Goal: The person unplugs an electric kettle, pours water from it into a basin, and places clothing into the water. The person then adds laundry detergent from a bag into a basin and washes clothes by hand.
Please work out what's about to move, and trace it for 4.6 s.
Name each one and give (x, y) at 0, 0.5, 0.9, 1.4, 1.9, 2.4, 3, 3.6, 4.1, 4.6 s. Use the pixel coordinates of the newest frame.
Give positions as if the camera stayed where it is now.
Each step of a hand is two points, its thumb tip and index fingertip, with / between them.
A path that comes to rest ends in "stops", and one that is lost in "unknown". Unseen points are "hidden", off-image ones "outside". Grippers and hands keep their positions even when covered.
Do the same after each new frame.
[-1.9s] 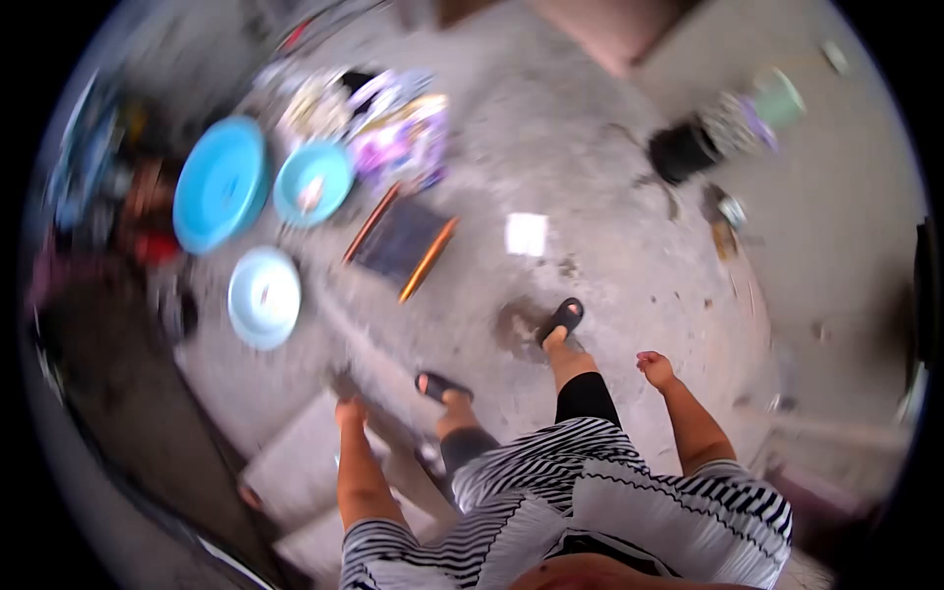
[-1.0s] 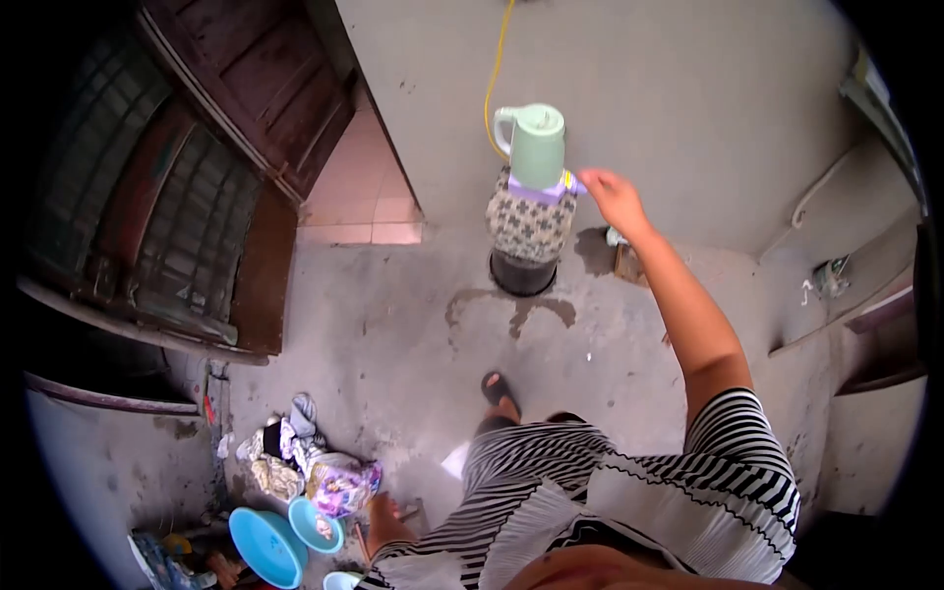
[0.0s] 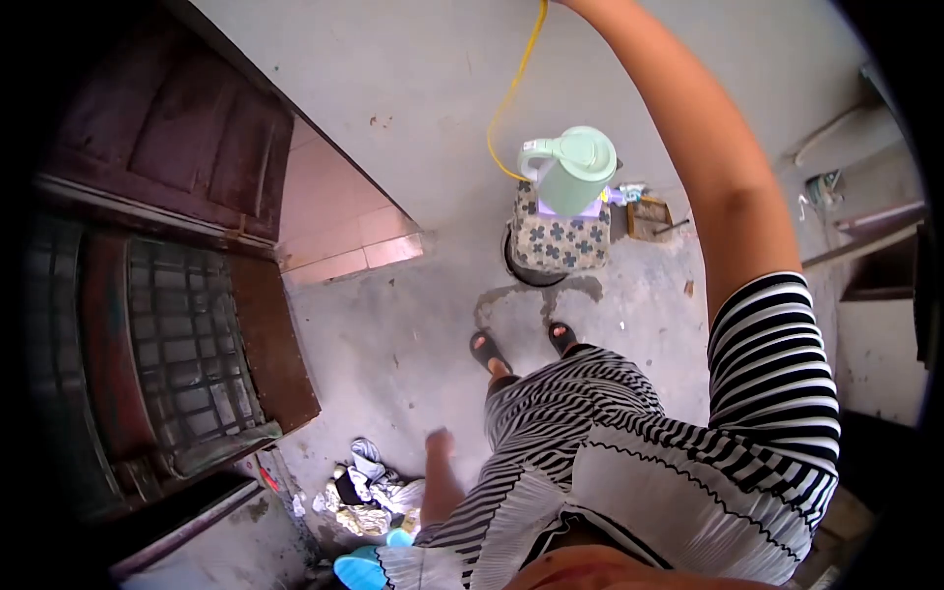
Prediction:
pale green electric kettle: (575, 170) (575, 170) (575, 170) (578, 174) (571, 196) (518, 295) (473, 581) outside outside outside
yellow power cord with white plug: (510, 91) (446, 209) (439, 239) (439, 258) (465, 292) (519, 421) (553, 545) outside outside outside
left hand: (449, 439)/(450, 440) (412, 260)/(412, 256) (375, 276)/(391, 279) (373, 278)/(388, 282) (394, 292)/(408, 296) (459, 451)/(463, 446) (541, 575)/(537, 572) outside outside outside
right hand: outside (397, 257)/(405, 252) (502, 178)/(524, 179) (515, 160)/(524, 161) (520, 221)/(524, 221) (540, 367)/(538, 358) (521, 562)/(516, 567) outside outside outside

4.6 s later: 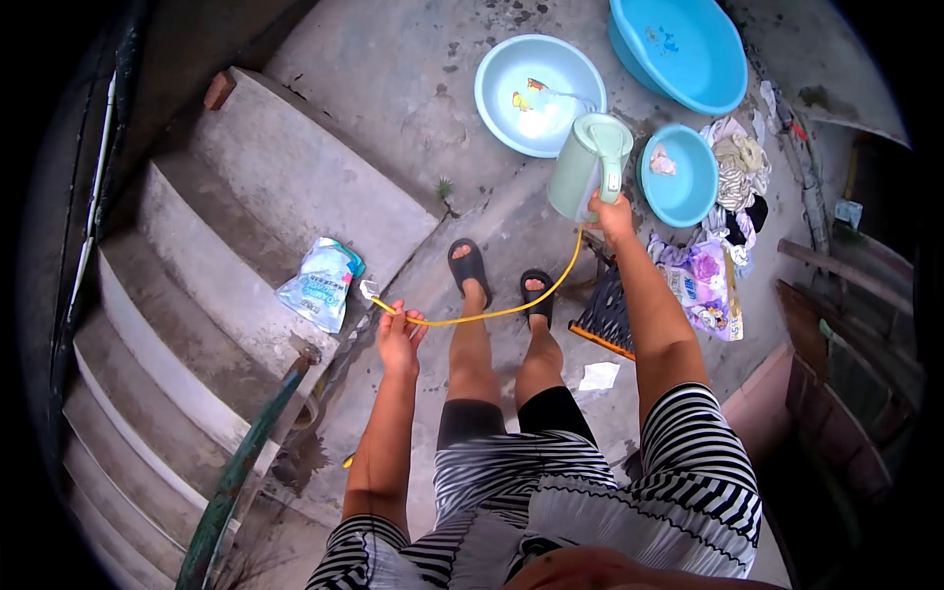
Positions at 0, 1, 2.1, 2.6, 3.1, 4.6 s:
pale green electric kettle: (590, 165) (590, 131) (626, 119) (623, 95) (605, 76) (579, 71)
yellow power cord with white plug: (504, 311) (562, 302) (605, 244) (653, 209) (649, 170) (594, 190)
left hand: (399, 310)/(401, 304) (470, 321)/(477, 315) (516, 292)/(522, 286) (581, 259)/(586, 254) (587, 224)/(595, 221) (507, 252)/(517, 247)
right hand: (591, 203)/(594, 197) (621, 165)/(622, 151) (654, 131)/(647, 117) (648, 111)/(635, 97) (632, 91)/(617, 82) (585, 91)/(589, 89)

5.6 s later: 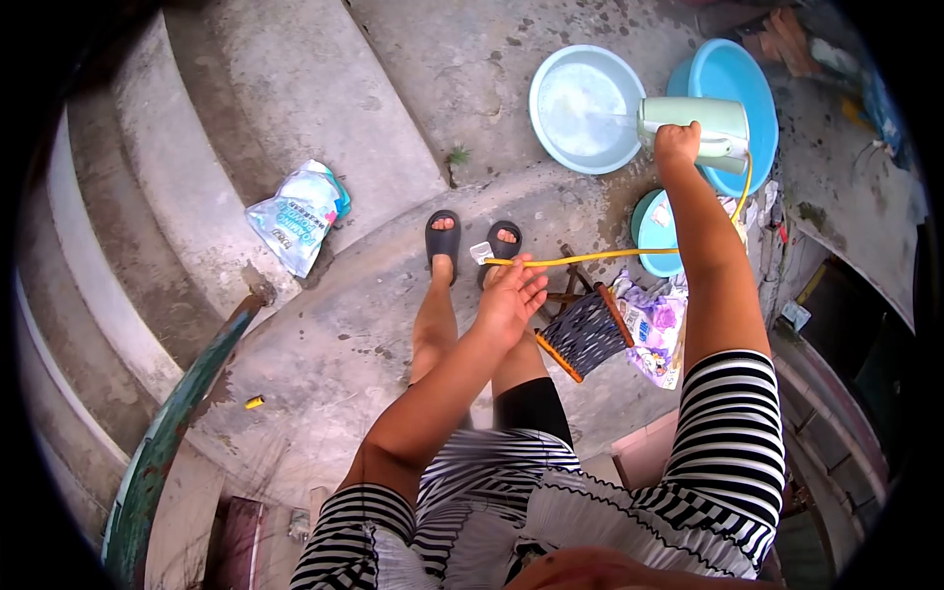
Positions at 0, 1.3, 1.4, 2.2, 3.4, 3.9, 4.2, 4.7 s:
pale green electric kettle: (693, 131) (694, 130) (695, 130) (716, 151) (858, 144) (871, 150) (873, 163) (875, 156)
yellow power cord with white plug: (643, 252) (641, 253) (642, 253) (678, 253) (853, 211) (871, 184) (879, 197) (880, 186)
left hand: (519, 261)/(527, 259) (498, 257)/(510, 255) (498, 256)/(510, 255) (537, 217)/(546, 218) (875, 139)/(868, 120) (884, 147)/(878, 132) (887, 170)/(886, 160) (875, 184)/(883, 178)
right hand: (668, 138)/(667, 139) (667, 134)/(665, 134) (668, 134)/(666, 134) (706, 168)/(700, 166) (825, 175)/(825, 176) (846, 169)/(848, 172) (849, 170)/(846, 172) (862, 156)/(857, 153)

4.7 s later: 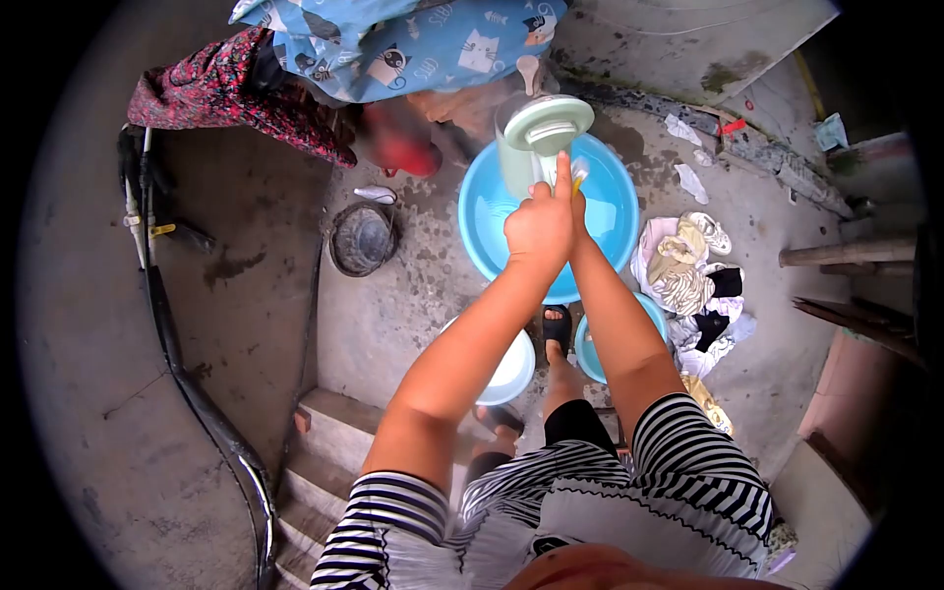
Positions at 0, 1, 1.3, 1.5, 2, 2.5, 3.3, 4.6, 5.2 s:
pale green electric kettle: (537, 143) (540, 121) (536, 122) (534, 122) (535, 123) (541, 115) (542, 130) (534, 136) hidden
yellow power cord with white plug: (578, 181) (533, 193) (508, 153) (509, 149) (513, 151) (524, 156) (533, 280) (502, 295) hidden
left hand: (567, 213)/(563, 165) (528, 67)/(534, 74) (523, 54)/(546, 48) (531, 73)/(552, 67) (550, 77)/(545, 61) (528, 44)/(498, 61) (451, 289)/(467, 304) (435, 317)/(454, 321) (445, 320)/(465, 316)
right hand: (538, 191)/(546, 173) (559, 174)/(564, 160) (557, 173)/(561, 157) (557, 173)/(561, 156) (555, 175)/(559, 159) (560, 171)/(565, 159) (559, 180)/(569, 176) (559, 176)/(569, 171) (558, 172)/(568, 153)

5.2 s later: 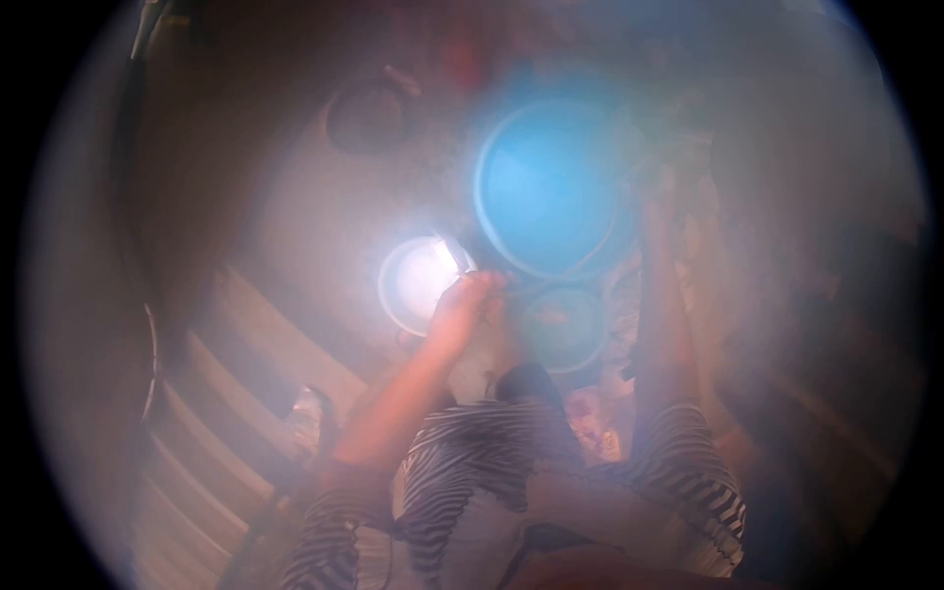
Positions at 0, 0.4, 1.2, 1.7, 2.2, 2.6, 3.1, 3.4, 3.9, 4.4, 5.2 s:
pale green electric kettle: hidden hidden (635, 147) (642, 148) (635, 148) (624, 157) (619, 151) (623, 151) (627, 151) (590, 227) (453, 369)
yellow power cord with white plug: hidden hidden (569, 288) (580, 297) (572, 285) (561, 291) (551, 281) (552, 281) (551, 278) (511, 343) (398, 435)
left hand: (485, 279)/(501, 281) (511, 318)/(518, 313) (489, 317)/(508, 319) (496, 314)/(515, 318) (481, 302)/(504, 306) (534, 337)/(549, 336) (525, 333)/(539, 330) (526, 328)/(540, 329) (521, 323)/(538, 324) (494, 379)/(509, 378) (365, 448)/(382, 448)
right hand: (635, 187)/(650, 176) (635, 186)/(650, 171) (636, 194)/(649, 190) (639, 197)/(653, 196) (636, 194)/(648, 193) (641, 197)/(652, 189) (635, 191)/(645, 187) (639, 192)/(649, 186) (637, 194)/(648, 186) (594, 282)/(605, 281) (463, 409)/(471, 412)

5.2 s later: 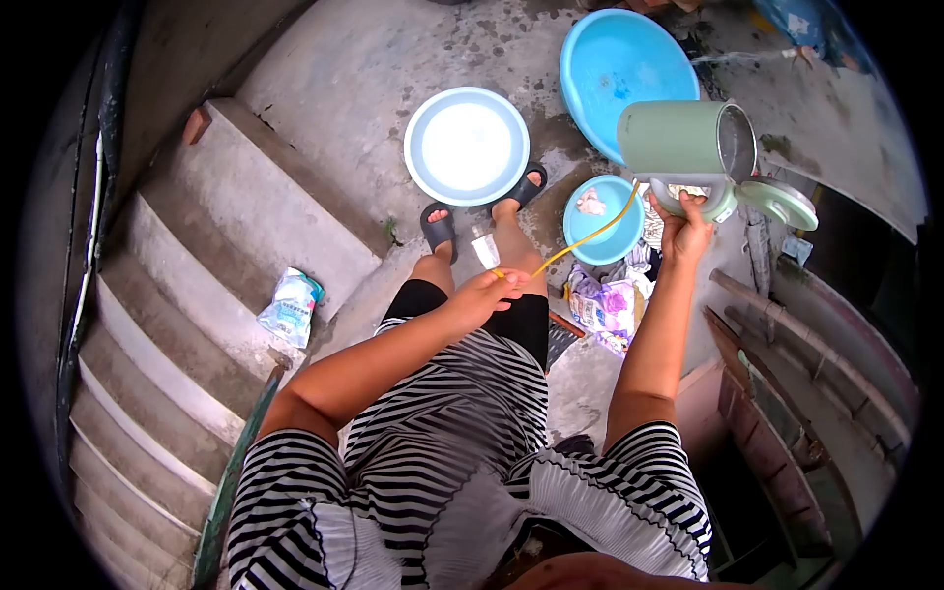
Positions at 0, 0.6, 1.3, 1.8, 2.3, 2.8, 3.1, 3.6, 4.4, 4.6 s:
pale green electric kettle: (687, 143) (689, 150) (621, 234) (516, 228) (494, 220) (495, 213) (499, 206) (508, 185) (345, 211) (276, 221)
yellow power cord with white plug: (580, 242) (592, 250) (531, 323) (450, 336) (430, 331) (434, 328) (433, 328) (429, 323) (311, 320) (248, 309)
left hand: (513, 273)/(526, 279) (527, 274)/(536, 280) (476, 322)/(488, 326) (388, 310)/(401, 318) (365, 308)/(379, 315) (356, 309)/(372, 314) (356, 312)/(372, 318) (352, 309)/(369, 311) (256, 321)/(256, 314) (200, 331)/(197, 327)
right hand: (685, 195)/(695, 197) (680, 205)/(689, 206) (602, 294)/(616, 286) (511, 264)/(520, 260) (495, 237)/(505, 230) (493, 219)/(507, 211) (496, 206)/(514, 197) (491, 187)/(500, 181) (357, 236)/(368, 224) (299, 262)/(301, 245)

